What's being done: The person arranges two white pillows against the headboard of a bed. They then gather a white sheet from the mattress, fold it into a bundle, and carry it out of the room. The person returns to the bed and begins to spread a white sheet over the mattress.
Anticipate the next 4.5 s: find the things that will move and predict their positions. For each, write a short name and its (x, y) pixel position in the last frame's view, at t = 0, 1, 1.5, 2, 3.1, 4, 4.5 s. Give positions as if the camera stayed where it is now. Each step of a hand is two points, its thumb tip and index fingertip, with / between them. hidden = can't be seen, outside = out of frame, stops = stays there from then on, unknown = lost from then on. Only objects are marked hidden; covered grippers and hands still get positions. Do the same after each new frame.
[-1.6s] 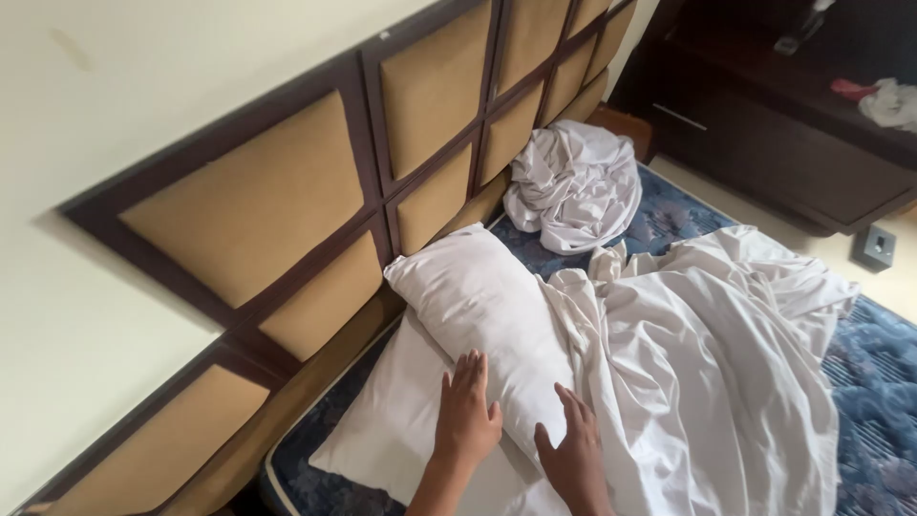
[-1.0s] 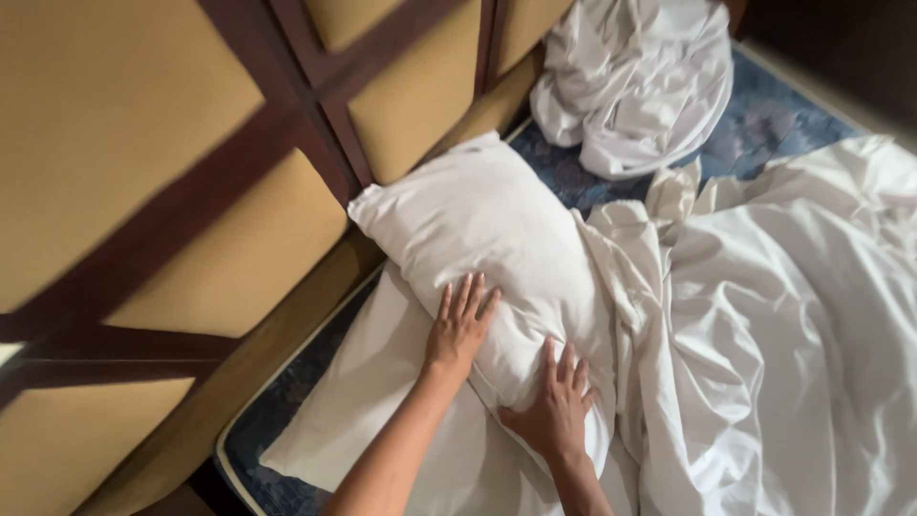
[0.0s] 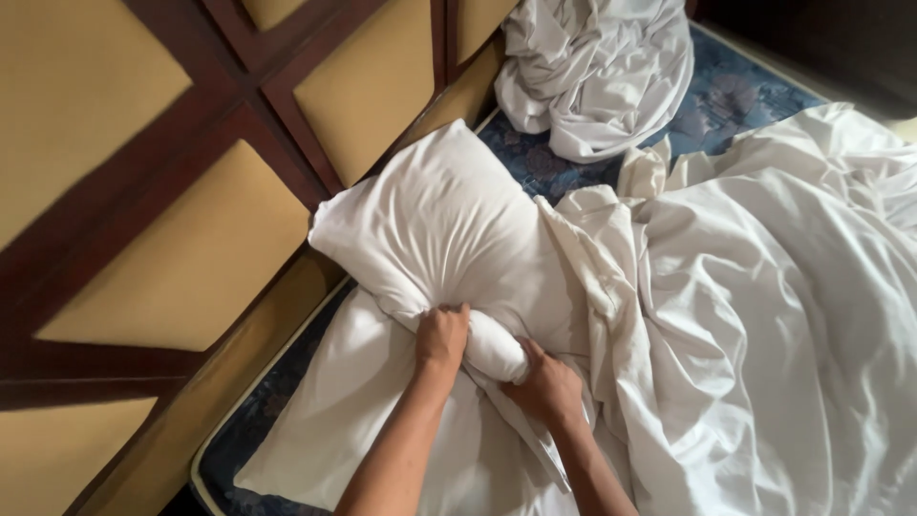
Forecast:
white pillow: (470, 280) (422, 403) (431, 508) (443, 473) (441, 491) outside outside
left hand: (455, 315)/(457, 317) (432, 480)/(439, 464) outside (477, 453)/(484, 411) (343, 461)/(350, 446) outside outside
right hand: (500, 387)/(518, 341) outside/(522, 467) outside/(592, 515) (592, 514)/(562, 428) (585, 501)/(535, 437) outside outside

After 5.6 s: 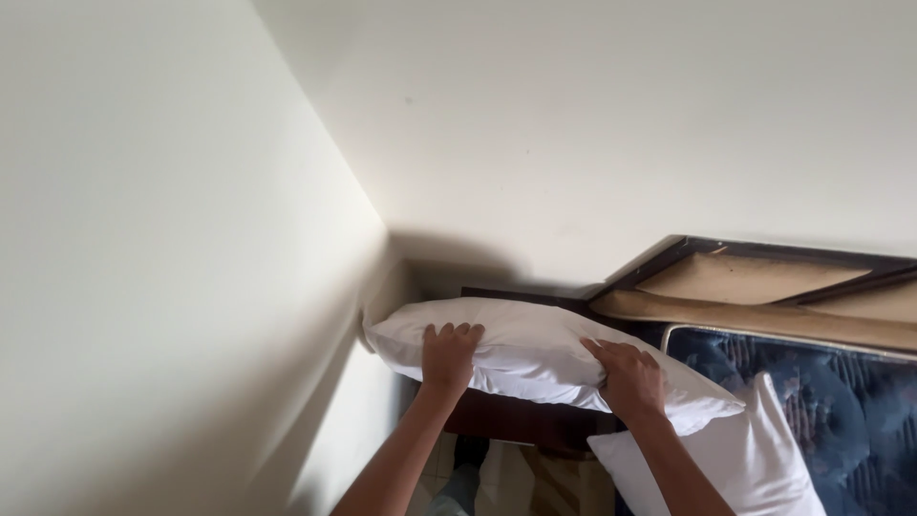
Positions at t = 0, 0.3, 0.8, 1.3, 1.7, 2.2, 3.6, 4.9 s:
white pillow: (533, 354) (517, 359) (513, 379) (522, 330) (541, 355) stops
white pillow: (716, 466) (716, 466) (716, 466) (716, 466) (716, 466) (716, 466) outside outside
left hand: (465, 350)/(477, 330) (450, 339)/(465, 325) (459, 368)/(461, 342) (489, 347)/(490, 312) (574, 382)/(580, 343) (729, 497)/(748, 459) outside/(836, 497) outside/(821, 515)
right hand: (608, 369)/(584, 340) (589, 367)/(563, 337) (579, 378)/(556, 347) (599, 356)/(596, 326) (669, 415)/(676, 382) outside outside outside

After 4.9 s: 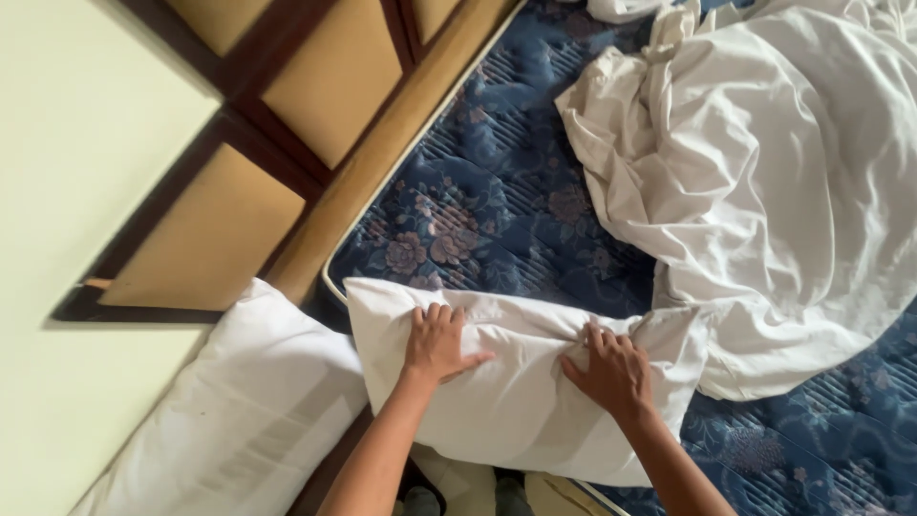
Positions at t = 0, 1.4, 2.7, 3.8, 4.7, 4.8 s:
white pillow: (519, 380) (563, 381) (584, 359) (443, 336) (142, 479) (104, 492)
left hand: (493, 355)/(457, 313) (501, 382)/(499, 342) (503, 335)/(508, 329) (336, 345)/(341, 294) outside outside
right hand: (563, 359)/(592, 322) (633, 406)/(652, 379) (658, 405)/(660, 354) (506, 362)/(492, 297) (216, 397)/(189, 367) (168, 410)/(145, 382)

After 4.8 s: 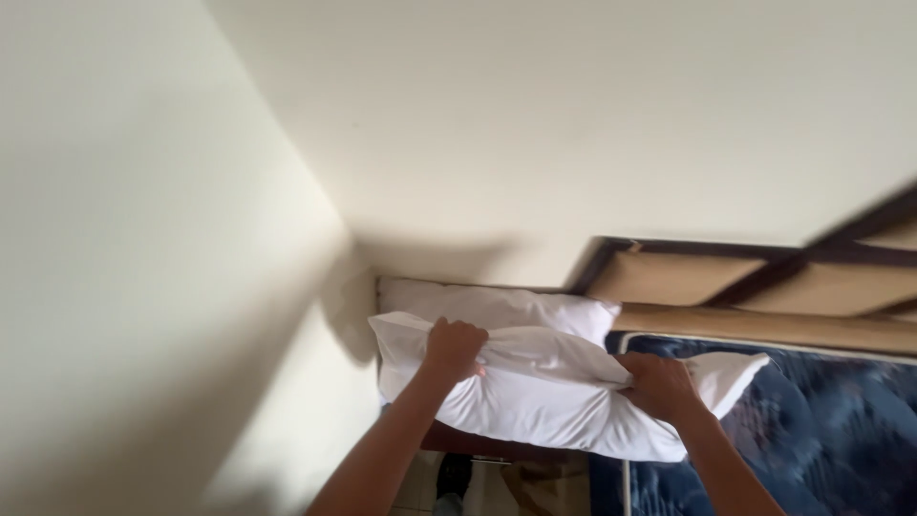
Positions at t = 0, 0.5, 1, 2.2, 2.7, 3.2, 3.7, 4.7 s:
white pillow: (547, 387) (487, 320) (480, 301) (496, 320) (479, 358) (479, 358) (479, 358) hidden
left hand: (482, 375)/(477, 347) (426, 302)/(425, 264) (430, 291)/(438, 251) (457, 300)/(457, 264) (516, 333)/(514, 293) (730, 426)/(746, 378) outside outside
right hand: (616, 390)/(609, 363) (541, 311)/(552, 267) (510, 314)/(531, 269) (550, 320)/(572, 284) (609, 372)/(637, 333) outside outside unknown

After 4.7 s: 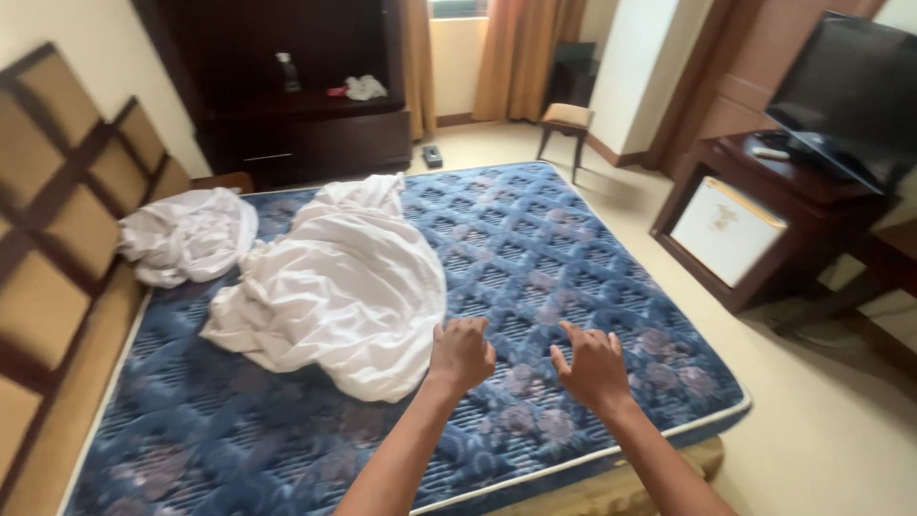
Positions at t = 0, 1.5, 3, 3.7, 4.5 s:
left hand: (486, 345)/(483, 326) (738, 303)/(734, 287) (783, 253)/(767, 241) (807, 234)/(787, 225) (819, 185)/(801, 174)
right hand: (555, 348)/(566, 323) (815, 313)/(826, 295) (891, 247)/(892, 232) (891, 217)/(883, 203) (881, 176)/(880, 156)

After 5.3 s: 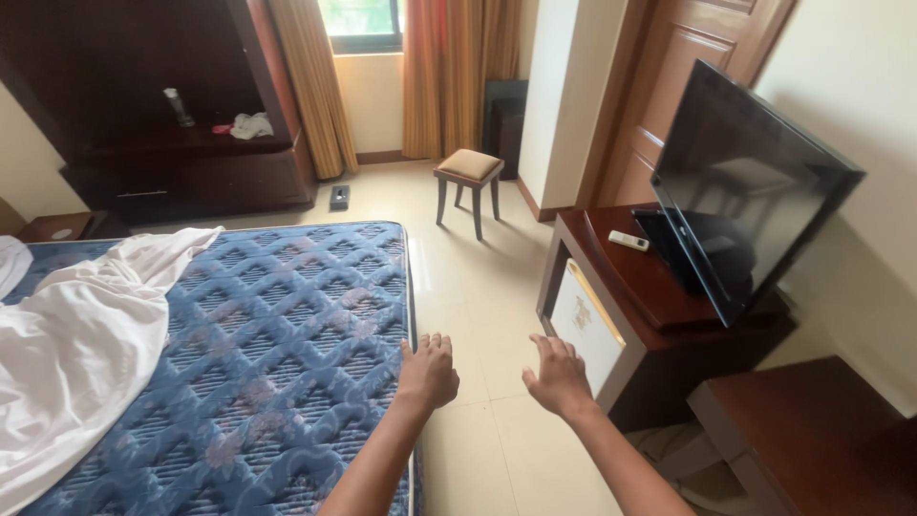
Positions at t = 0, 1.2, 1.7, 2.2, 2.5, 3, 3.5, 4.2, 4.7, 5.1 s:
left hand: (447, 370)/(441, 337) (340, 306)/(313, 286) (284, 290)/(261, 280) (251, 258)/(225, 250) (247, 237)/(222, 233) (270, 203)/(244, 199) (247, 186)/(226, 183) (249, 157)/(228, 155) (262, 136)/(241, 134) (251, 136)/(230, 134)
right hand: (527, 371)/(536, 336) (388, 271)/(382, 244) (325, 255)/(319, 230) (298, 227)/(291, 205) (293, 207)/(284, 188) (299, 174)/(287, 157) (273, 160)/(261, 144) (268, 128)/(255, 115) (279, 111)/(266, 101) (270, 110)/(256, 100)

